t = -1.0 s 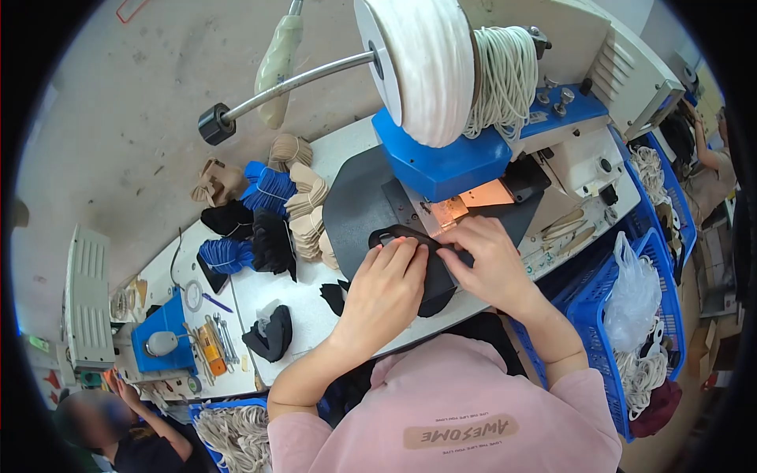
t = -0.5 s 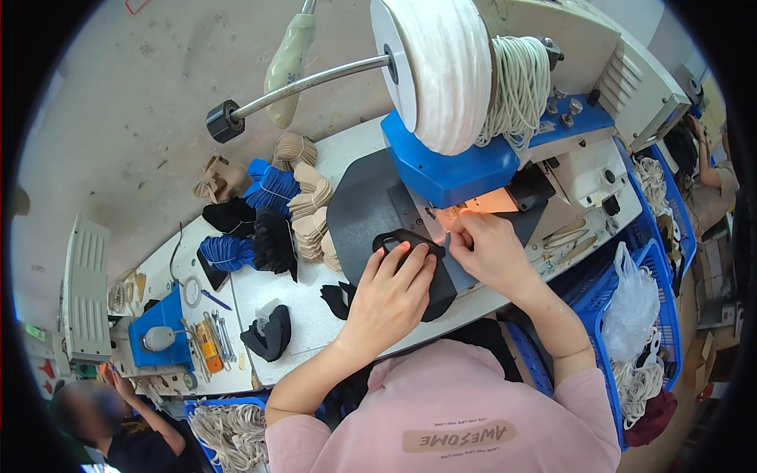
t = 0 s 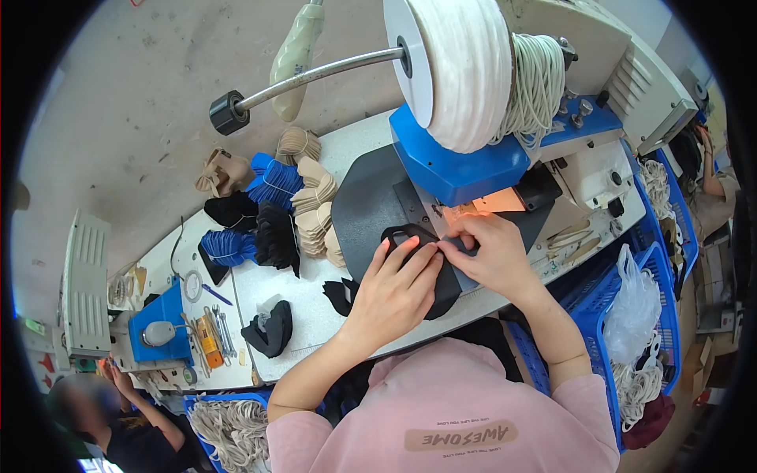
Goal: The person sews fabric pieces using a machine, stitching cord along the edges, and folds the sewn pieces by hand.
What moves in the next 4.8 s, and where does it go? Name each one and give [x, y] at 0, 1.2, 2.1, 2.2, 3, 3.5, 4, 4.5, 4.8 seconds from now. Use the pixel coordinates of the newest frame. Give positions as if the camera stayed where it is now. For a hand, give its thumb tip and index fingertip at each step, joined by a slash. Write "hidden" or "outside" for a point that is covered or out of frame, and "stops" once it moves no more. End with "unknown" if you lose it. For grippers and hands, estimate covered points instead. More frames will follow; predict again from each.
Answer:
black fabric piece: [420, 258] [427, 255] [434, 255] [435, 256] [434, 230] [435, 239] [429, 239] [425, 234] [422, 235]
left hand: [427, 284]/[436, 256] [436, 285]/[448, 265] [441, 286]/[454, 266] [442, 287]/[455, 266] [441, 250]/[449, 222] [432, 258]/[441, 236] [433, 267]/[434, 238] [438, 262]/[417, 240] [437, 263]/[414, 243]
right hand: [448, 239]/[461, 239] [453, 239]/[467, 239] [463, 228]/[472, 229] [468, 231]/[475, 232] [471, 236]/[468, 226] [476, 250]/[476, 242] [484, 286]/[478, 274] [493, 292]/[485, 283] [513, 293]/[509, 281]

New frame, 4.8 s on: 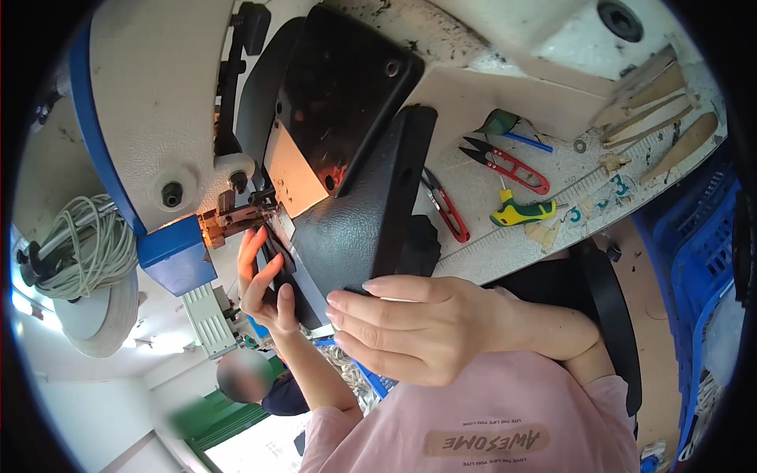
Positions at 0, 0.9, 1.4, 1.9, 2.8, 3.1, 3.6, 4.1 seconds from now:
black fabric piece: [274, 254] [270, 259] hidden hidden [274, 260] [271, 264] [263, 263] [258, 258]
left hand: [292, 287]/[281, 257] [290, 278]/[281, 255] [287, 282]/[280, 276] [286, 281]/[279, 260] [290, 278]/[279, 257] [291, 281]/[273, 260] [288, 288]/[264, 255] [288, 291]/[260, 248]
right hand: [367, 344]/[344, 331] [46, 201]/[36, 189] [94, 99]/[87, 83] [158, 54]/[153, 35] unknown

